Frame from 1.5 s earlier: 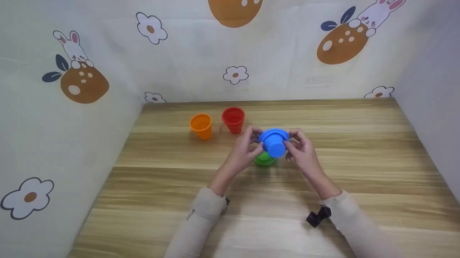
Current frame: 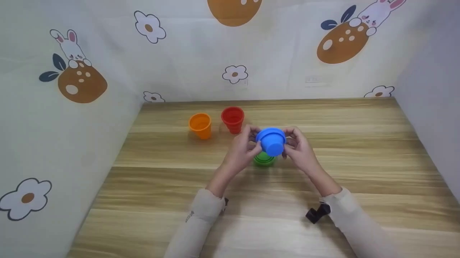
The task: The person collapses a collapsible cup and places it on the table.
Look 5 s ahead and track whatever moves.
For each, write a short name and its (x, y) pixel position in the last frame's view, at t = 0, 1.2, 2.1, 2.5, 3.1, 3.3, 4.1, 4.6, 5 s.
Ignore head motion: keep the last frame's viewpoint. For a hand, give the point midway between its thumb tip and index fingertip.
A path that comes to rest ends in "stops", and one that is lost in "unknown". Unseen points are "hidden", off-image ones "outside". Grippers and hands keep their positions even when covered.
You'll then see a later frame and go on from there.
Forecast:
blue collapsible cup: (272, 141) (267, 148) (268, 146) (269, 150) (267, 146) (267, 147) (269, 148) (269, 150) (267, 147)
left hand: (258, 139) (261, 149) (258, 146) (262, 148) (259, 144) (258, 143) (261, 147) (261, 150) (259, 146)
right hand: (278, 142) (271, 150) stops

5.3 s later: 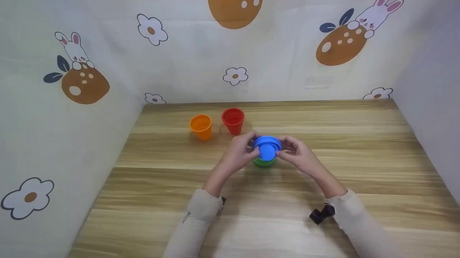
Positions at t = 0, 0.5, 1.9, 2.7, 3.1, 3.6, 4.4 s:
blue collapsible cup: (267, 147) (269, 150) (268, 145) (271, 146) (268, 144) (267, 144) (272, 138)
right hand: (272, 150) (272, 148) (270, 148) (272, 147) (273, 145) (272, 145) (278, 141)

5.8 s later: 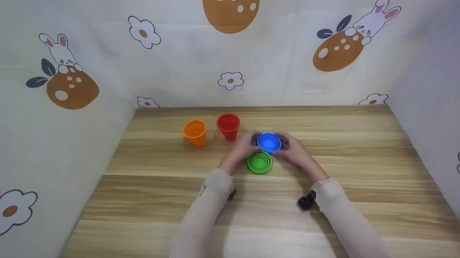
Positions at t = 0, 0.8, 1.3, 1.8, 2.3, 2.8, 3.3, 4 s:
left hand: (260, 143) (260, 144) (260, 144) (262, 139) (260, 132) (242, 125) (228, 123) (226, 125)
right hand: (271, 146) (272, 145) (272, 142) (275, 139) (272, 133) (265, 130) (252, 130) (238, 135)

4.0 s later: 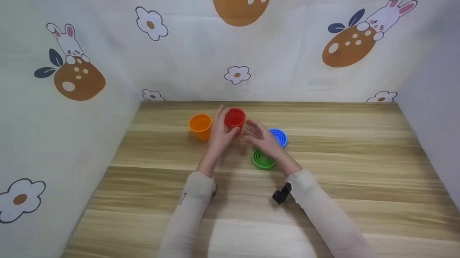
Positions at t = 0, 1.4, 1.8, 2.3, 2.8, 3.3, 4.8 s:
red collapsible cup: (235, 120) (257, 136) (265, 151) (267, 156) (267, 154) (265, 150) (273, 148)
left hand: (231, 119) (247, 130) (254, 142) (259, 151) (260, 149) (257, 143) (265, 143)
right hand: (244, 130) (263, 132) (266, 143) (269, 148) (270, 148) (271, 147) (278, 141)

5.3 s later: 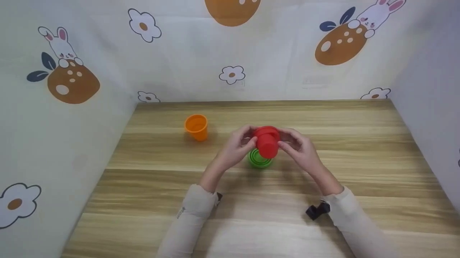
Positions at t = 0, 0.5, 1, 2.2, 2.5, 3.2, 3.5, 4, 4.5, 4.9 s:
red collapsible cup: (267, 141) (268, 141) (271, 144) (267, 143) (267, 141) (273, 143) (271, 145) (269, 152) (267, 148) (268, 146)
left hand: (257, 138) (257, 137) (260, 140) (258, 136) (257, 135) (262, 138) (262, 139) (265, 151) (262, 147) (261, 145)
right hand: (275, 139) (275, 140) (276, 140) (273, 142) (274, 142) (276, 140) (275, 141) (271, 150) (272, 146) (272, 146)

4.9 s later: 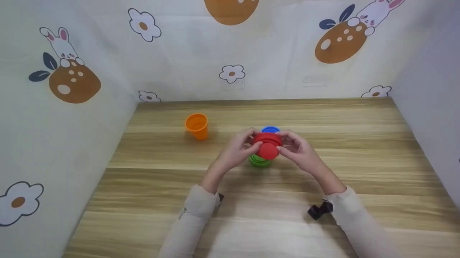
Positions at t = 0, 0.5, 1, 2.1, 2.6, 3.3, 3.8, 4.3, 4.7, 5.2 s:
red collapsible cup: (267, 145) (266, 145) (269, 146) (268, 145) (269, 141) (267, 141) (267, 140) (265, 136) (253, 135) (245, 136)
left hand: (261, 143) (260, 143) (262, 144) (263, 144) (263, 141) (264, 142) (261, 142) (256, 137) (244, 136) (237, 137)
right hand: (272, 144) (271, 146) (272, 146) (270, 146) (270, 143) (268, 141) (272, 140) (269, 137) (259, 137) (248, 139)

